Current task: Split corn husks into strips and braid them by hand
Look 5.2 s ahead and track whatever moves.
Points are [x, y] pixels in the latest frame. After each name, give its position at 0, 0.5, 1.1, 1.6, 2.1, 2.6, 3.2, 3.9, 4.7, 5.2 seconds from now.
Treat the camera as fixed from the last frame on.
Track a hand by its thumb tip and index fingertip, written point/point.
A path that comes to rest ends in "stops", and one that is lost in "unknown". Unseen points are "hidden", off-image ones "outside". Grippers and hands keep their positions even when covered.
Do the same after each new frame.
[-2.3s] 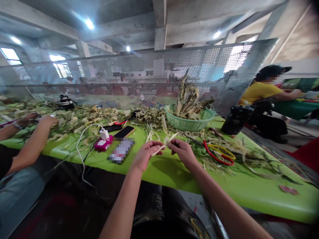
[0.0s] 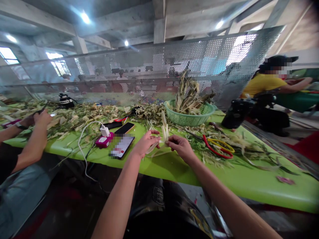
left hand: [162, 137]/[159, 134] [161, 137]/[165, 135] [164, 137]/[164, 136] [167, 137]/[166, 139] [165, 137]/[165, 136] [163, 137]/[165, 135] [166, 143]/[166, 140] [161, 141]/[161, 140] [161, 143]/[162, 142] [164, 147]/[164, 144]

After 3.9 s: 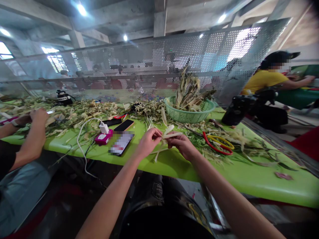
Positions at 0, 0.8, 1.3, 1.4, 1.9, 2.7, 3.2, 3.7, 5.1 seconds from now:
left hand: [161, 137]/[161, 137] [161, 140]/[162, 139] [164, 144]/[164, 141] [164, 144]/[164, 142] [164, 139]/[164, 140] [167, 139]/[165, 140] [169, 139]/[166, 139] [169, 138]/[166, 139] [165, 137]/[164, 138]

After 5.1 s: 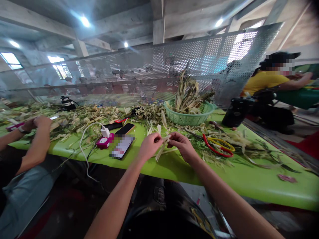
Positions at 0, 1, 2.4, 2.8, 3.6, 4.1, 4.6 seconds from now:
pale corn husk strips braid: [163, 141] [163, 142] [165, 142] [164, 140] [164, 136] [165, 134] [166, 133]
left hand: [164, 140]/[163, 141] [161, 139]/[161, 141] [164, 140]/[164, 140] [164, 138]/[164, 138] [158, 136]/[155, 135] [166, 143]/[168, 141] [169, 139]/[169, 139]

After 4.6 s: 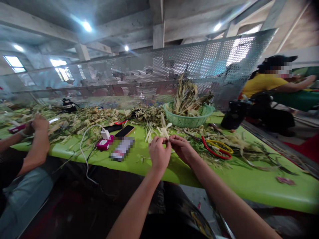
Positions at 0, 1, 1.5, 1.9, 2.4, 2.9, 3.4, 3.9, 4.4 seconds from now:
pale corn husk strips braid: [165, 135] [171, 137] [172, 139] [171, 138] [169, 138] [169, 138] [167, 139] [171, 139] [165, 137]
left hand: [168, 142]/[168, 141] [170, 148]/[172, 147] [171, 157]/[173, 157] [162, 144]/[164, 138] [165, 141]/[167, 141] [165, 139]/[165, 138] [160, 131]/[160, 133] [172, 138]/[170, 138] [166, 127]/[165, 128]
right hand: [171, 139]/[171, 140] [172, 138]/[171, 137] [174, 136]/[174, 133] [173, 136]/[173, 135] [169, 139]/[169, 136] [169, 141]/[169, 139] [168, 143]/[167, 142] [167, 144]/[166, 142] [165, 148]/[165, 143]

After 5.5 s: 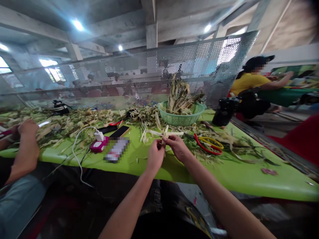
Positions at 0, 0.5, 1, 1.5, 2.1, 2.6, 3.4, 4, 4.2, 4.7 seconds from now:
pale corn husk strips braid: [165, 137] [166, 137] [164, 142] [160, 141] [161, 141] [164, 142] [160, 141] [156, 139] stops
right hand: [163, 138]/[163, 139] [166, 136]/[167, 135] [160, 144]/[160, 144] [162, 139]/[161, 142] [163, 137]/[164, 138] [163, 137]/[165, 138] [163, 138]/[160, 139] [158, 142]/[162, 143] stops

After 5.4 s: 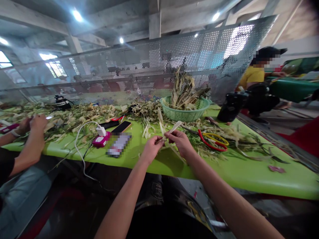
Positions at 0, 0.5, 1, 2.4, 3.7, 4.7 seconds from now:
pale corn husk strips braid: [165, 136] [164, 136] [160, 136] [164, 136] [166, 138] [154, 136]
left hand: [166, 141]/[165, 141] [164, 141]/[163, 139] [161, 137]/[161, 141] [167, 143]/[167, 142] [169, 146]/[168, 144] [158, 136]/[157, 133]
right hand: [165, 134]/[166, 135] [166, 132]/[167, 137] [161, 140]/[162, 137] [163, 138]/[163, 138] [164, 135]/[166, 141] [173, 127]/[169, 130]

